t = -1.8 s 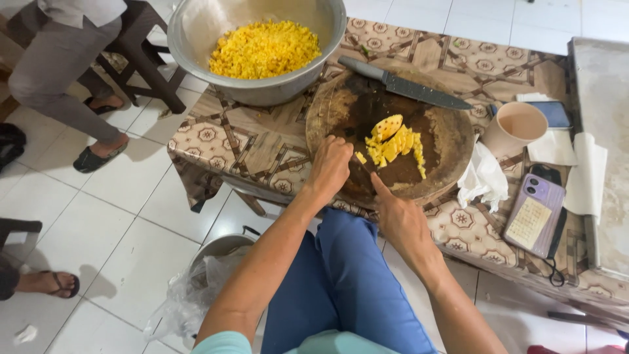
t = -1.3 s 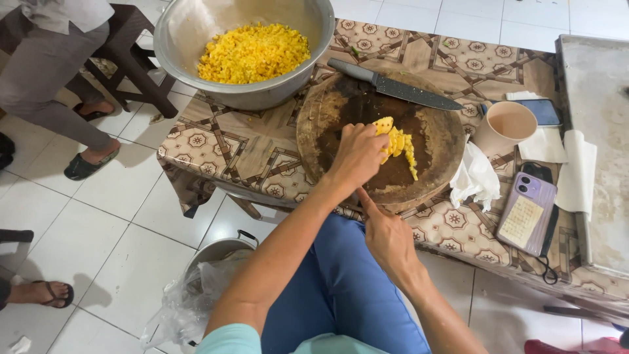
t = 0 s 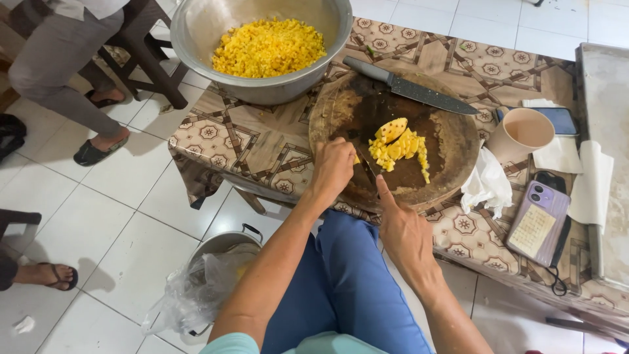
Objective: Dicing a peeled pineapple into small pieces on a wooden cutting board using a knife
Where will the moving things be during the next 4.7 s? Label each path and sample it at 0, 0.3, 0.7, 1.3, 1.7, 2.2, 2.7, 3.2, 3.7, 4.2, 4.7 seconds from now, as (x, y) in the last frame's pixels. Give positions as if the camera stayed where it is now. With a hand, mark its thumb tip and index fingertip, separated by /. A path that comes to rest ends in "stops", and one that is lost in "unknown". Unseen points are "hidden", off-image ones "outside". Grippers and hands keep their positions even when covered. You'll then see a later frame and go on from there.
right hand: (391, 208)/(380, 179) (387, 212)/(376, 180) (379, 196)/(372, 168) (398, 205)/(389, 178) (392, 209)/(381, 177) (385, 205)/(374, 175) (388, 211)/(375, 175) (389, 206)/(378, 175) (388, 196)/(381, 170) (388, 196)/(380, 170) (381, 198)/(373, 172)

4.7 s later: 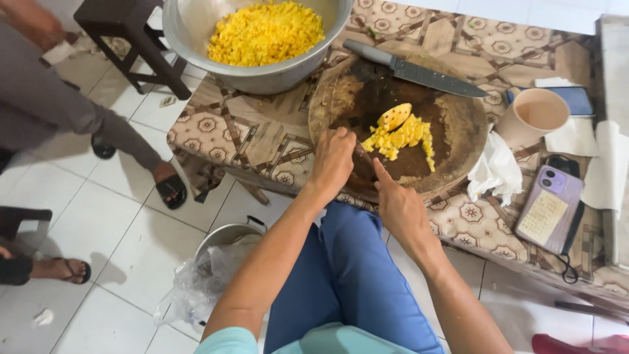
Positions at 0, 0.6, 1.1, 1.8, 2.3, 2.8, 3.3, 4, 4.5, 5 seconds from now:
small paring knife: (368, 157) (382, 157) (394, 158) (371, 157) (368, 156) (382, 152) (376, 160) (375, 153) (373, 154) (369, 150)
pineapple slice: hidden hidden (375, 134) (356, 143) (357, 144) (357, 144) (361, 147) (363, 145) stops
left hand: (346, 159)/(350, 150) (390, 139)/(403, 129) (376, 134)/(378, 129) (351, 138)/(353, 139) (354, 139)/(352, 142) (348, 149)/(360, 143) (357, 155)/(358, 143) (354, 155)/(356, 147) stops
right hand: (382, 188)/(374, 161) (387, 199)/(376, 168) (406, 184)/(400, 158) (390, 193)/(380, 163) (389, 190)/(378, 160) (397, 188)/(392, 158) (391, 191)/(383, 166) (395, 184)/(387, 154) (390, 184)/(382, 156) (385, 188)/(373, 153)

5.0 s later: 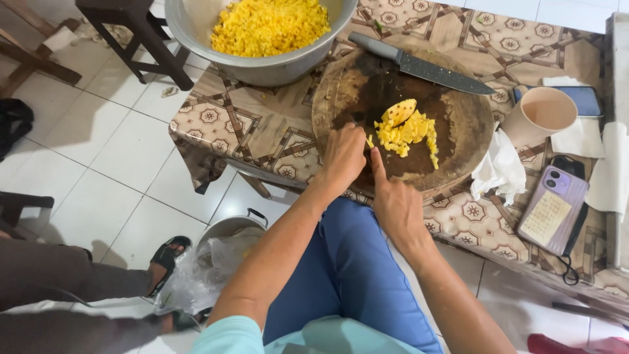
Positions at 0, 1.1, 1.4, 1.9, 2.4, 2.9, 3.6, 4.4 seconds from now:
small paring knife: (372, 148) (370, 155) (368, 153) (374, 155) (381, 157) (388, 159) (370, 158) (367, 151)
left hand: (354, 152)/(359, 147) (349, 156)/(353, 152) (353, 159)/(356, 151) (389, 132)/(399, 127) (395, 138)/(410, 127) (362, 140)/(367, 139) (358, 145)/(352, 148) (354, 142)/(353, 144)
right hand: (388, 186)/(377, 151) (389, 194)/(376, 159) (382, 192)/(372, 154) (390, 188)/(383, 157) (390, 190)/(382, 160) (406, 184)/(397, 158) (386, 206)/(376, 168) (380, 179)/(376, 149)

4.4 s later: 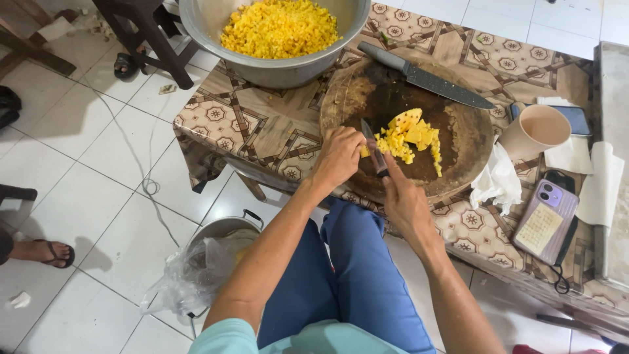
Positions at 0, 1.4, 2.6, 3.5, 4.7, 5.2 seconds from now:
small paring knife: (376, 155) (378, 161) (375, 162) (369, 156) (375, 163) (360, 155)
left hand: (361, 148)/(360, 149) (360, 167)/(361, 151) (353, 165)/(358, 156) (359, 159)/(361, 156) (355, 143)/(359, 130) (404, 141)/(418, 136)
right hand: (389, 184)/(386, 154) (394, 196)/(384, 165) (393, 199)/(381, 164) (383, 192)/(375, 159) (391, 210)/(382, 166) (378, 203)/(373, 178)

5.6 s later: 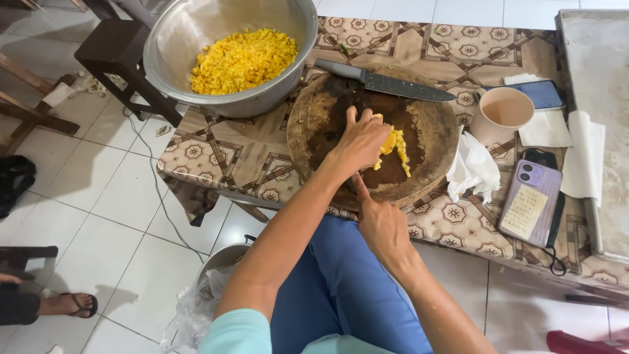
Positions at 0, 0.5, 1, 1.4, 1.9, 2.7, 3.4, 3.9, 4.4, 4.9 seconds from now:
small paring knife: (341, 168) (360, 171) (344, 169) (341, 166) (340, 172) (351, 170) (354, 174) (352, 173) (353, 170) (350, 164)
pineapple slice: hidden (337, 156) (336, 158) (339, 158) (337, 159) (344, 161) (353, 164) (351, 162) hidden hidden
left hand: (374, 151)/(383, 137) (336, 152)/(336, 146) (334, 153)/(330, 153) (335, 154)/(332, 156) (334, 153)/(331, 156) (337, 172)/(338, 163) (342, 174)/(343, 167) stops
right hand: (366, 210)/(360, 179) (379, 196)/(370, 167) (366, 197)/(355, 170) (362, 197)/(351, 168) (355, 196)/(349, 171) (371, 195)/(365, 172) (371, 207)/(362, 177) (372, 204)/(362, 174) (372, 197)/(364, 171) (372, 193)/(363, 166)

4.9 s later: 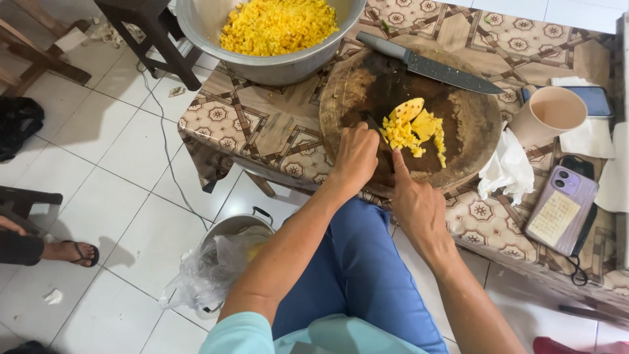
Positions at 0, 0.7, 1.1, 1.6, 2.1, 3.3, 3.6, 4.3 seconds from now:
small paring knife: (387, 148) (385, 154) (382, 149) (381, 147) (374, 146) hidden hidden (400, 151)
pineapple slice: hidden (380, 148) (377, 144) (373, 140) (369, 136) hidden hidden hidden
left hand: (371, 157)/(372, 151) (367, 160)/(369, 155) (366, 162)/(367, 152) (364, 163)/(365, 152) (367, 162)/(367, 152) (405, 129)/(433, 116) (416, 133)/(431, 129) (365, 133)/(368, 125)
right hand: (407, 180)/(400, 151) (400, 188)/(393, 159) (401, 177)/(394, 150) (395, 176)/(390, 148) (393, 190)/(382, 152) (398, 187)/(393, 157) (393, 189)/(388, 163) (415, 178)/(412, 152)

